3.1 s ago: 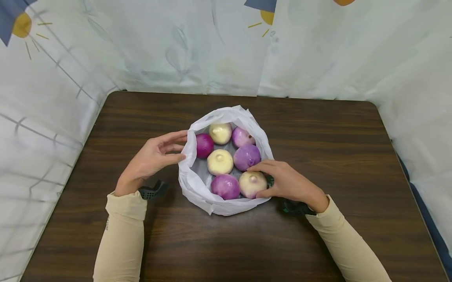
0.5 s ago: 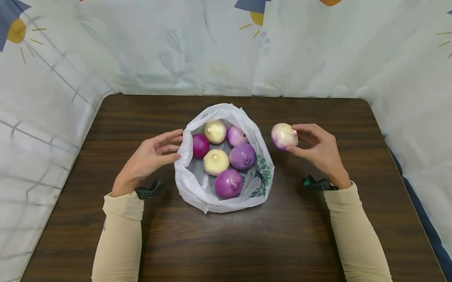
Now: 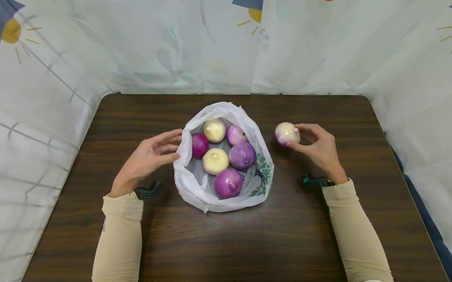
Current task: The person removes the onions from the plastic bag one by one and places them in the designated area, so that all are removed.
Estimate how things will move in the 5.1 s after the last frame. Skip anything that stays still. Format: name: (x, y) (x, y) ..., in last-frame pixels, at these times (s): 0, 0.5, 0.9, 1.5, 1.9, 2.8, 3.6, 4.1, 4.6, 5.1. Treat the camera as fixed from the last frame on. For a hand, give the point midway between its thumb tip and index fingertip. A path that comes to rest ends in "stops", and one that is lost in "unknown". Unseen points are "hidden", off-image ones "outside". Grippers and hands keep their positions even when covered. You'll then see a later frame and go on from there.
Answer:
right hand: (287, 135) (285, 138) (288, 137) (266, 146) (241, 166) (222, 185) (220, 192) (219, 195) (223, 192) (226, 189)

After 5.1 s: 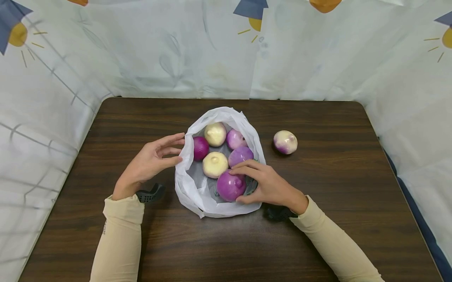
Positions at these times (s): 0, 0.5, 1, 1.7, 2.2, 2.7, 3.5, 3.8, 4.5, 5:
bright purple onion: (231, 186) (239, 175) (251, 162) (282, 144) (300, 137) (311, 132) (314, 133) (316, 136) (311, 139) (311, 140)
right hand: (226, 190) (237, 178) (251, 166) (284, 148) (301, 141) (312, 135) (317, 136) (318, 138) (312, 142) (311, 142)

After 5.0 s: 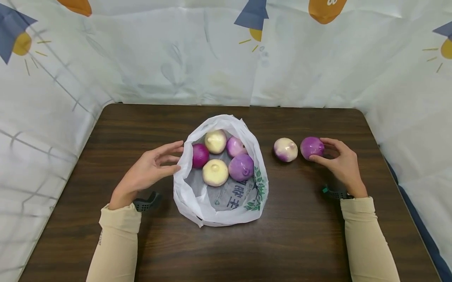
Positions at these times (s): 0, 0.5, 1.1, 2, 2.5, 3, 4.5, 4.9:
right hand: (311, 148) (313, 148) (316, 145) (291, 140) (263, 141) (240, 148) (235, 165) (235, 169)

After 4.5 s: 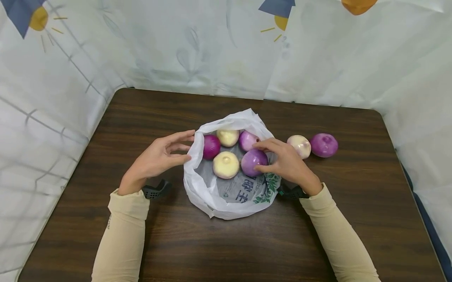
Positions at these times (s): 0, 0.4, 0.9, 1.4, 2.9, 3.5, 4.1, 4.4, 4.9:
lavender purple onion: (254, 163) (254, 165) (253, 165) (252, 166) (264, 151) (279, 148) (299, 144) (309, 143) (322, 146)
right hand: (247, 160) (247, 164) (246, 167) (246, 167) (262, 153) (278, 149) (300, 146) (311, 145) (324, 148)

